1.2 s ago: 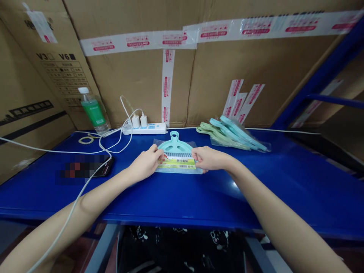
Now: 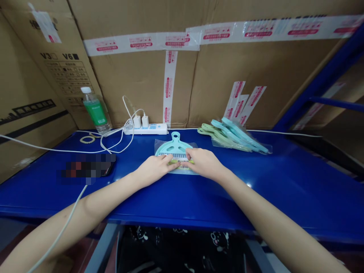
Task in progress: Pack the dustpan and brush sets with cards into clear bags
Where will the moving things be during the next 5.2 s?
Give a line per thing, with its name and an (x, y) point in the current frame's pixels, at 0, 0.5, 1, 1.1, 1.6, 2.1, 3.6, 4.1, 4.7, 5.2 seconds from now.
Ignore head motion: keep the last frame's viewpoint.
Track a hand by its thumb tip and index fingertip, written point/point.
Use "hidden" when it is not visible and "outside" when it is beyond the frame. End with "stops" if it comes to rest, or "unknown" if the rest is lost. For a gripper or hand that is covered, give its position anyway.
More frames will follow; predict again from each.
light blue dustpan and brush set: (177, 154) (178, 154) (177, 155) (177, 155) (177, 154) (177, 153) (177, 154) (177, 154) (173, 154) (161, 148)
yellow printed card: (178, 163) (179, 164) (177, 164) (176, 164) (178, 164) (177, 164) (176, 162) (176, 162) (175, 161) (167, 154)
clear plastic bag: (177, 157) (178, 158) (177, 159) (177, 159) (178, 158) (177, 156) (177, 157) (177, 157) (175, 156) (163, 151)
left hand: (167, 166)/(178, 164) (165, 165)/(172, 165) (153, 161)/(156, 166) (148, 160)/(155, 166) (161, 162)/(155, 164) (163, 169)/(174, 166) (145, 150)/(147, 151) (148, 152)/(153, 149) (153, 161)/(157, 161) (150, 161)/(154, 160)
right hand: (182, 162)/(187, 160) (189, 163)/(193, 162) (198, 162)/(198, 161) (200, 162)/(198, 162) (200, 161)/(196, 162) (180, 164)/(181, 162) (203, 147)/(202, 151) (202, 150)/(198, 154) (213, 142)/(224, 119) (210, 138)/(218, 125)

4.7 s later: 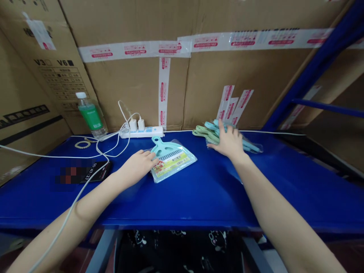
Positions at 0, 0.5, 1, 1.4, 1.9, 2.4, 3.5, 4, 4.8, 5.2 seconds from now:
light blue dustpan and brush set: (169, 156) (157, 151) (151, 148) (150, 148) (151, 148) (150, 147) stops
yellow printed card: (171, 163) (164, 156) (159, 152) (159, 152) (159, 152) (159, 152) stops
clear plastic bag: (172, 159) (160, 154) (155, 150) (154, 150) (154, 150) (153, 150) (149, 148) stops
pile of bagged green and blue dustpan sets: (229, 137) (229, 137) (232, 137) (232, 136) (232, 138) (223, 140) (210, 152) stops
left hand: (150, 164)/(154, 164) (147, 164)/(151, 163) (144, 159)/(146, 160) (144, 160)/(145, 160) (143, 160)/(146, 161) (144, 159)/(147, 161) (152, 161)/(156, 160) (168, 182)/(164, 182) stops
right hand: (207, 143)/(217, 121) (205, 139)/(211, 127) (210, 141)/(213, 130) (212, 140)/(211, 131) (205, 136)/(207, 126) (197, 143)/(194, 135) (175, 153)/(177, 140) (171, 172)/(172, 176) (172, 174)/(174, 177) (171, 172)/(177, 178)

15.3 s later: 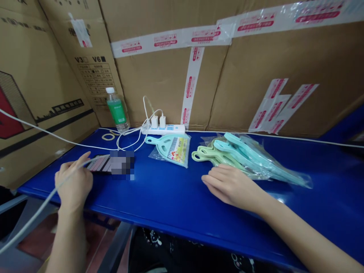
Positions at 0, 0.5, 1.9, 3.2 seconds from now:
left hand: (84, 165)/(92, 155) (81, 169)/(86, 151) (129, 179)/(136, 194) (197, 175)/(192, 174)
right hand: (207, 179)/(208, 186) (206, 179)/(208, 187) (203, 180)/(204, 186) (203, 148)/(193, 144)

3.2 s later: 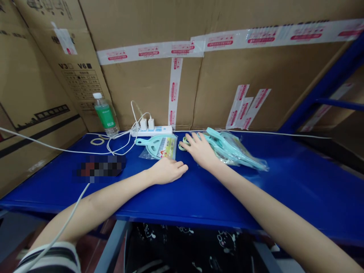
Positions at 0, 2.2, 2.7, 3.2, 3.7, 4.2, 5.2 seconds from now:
light blue dustpan and brush set: (157, 146) (157, 146) (157, 146) (157, 146) (157, 146) (158, 150) (160, 161)
yellow printed card: (167, 148) (167, 148) (167, 148) (167, 148) (168, 147) (169, 149) (174, 159)
clear plastic bag: (159, 149) (159, 149) (159, 149) (159, 149) (160, 148) (162, 152) (178, 165)
pile of bagged green and blue dustpan sets: (225, 149) (223, 149) (223, 149) (223, 149) (224, 149) (232, 147) (231, 148)

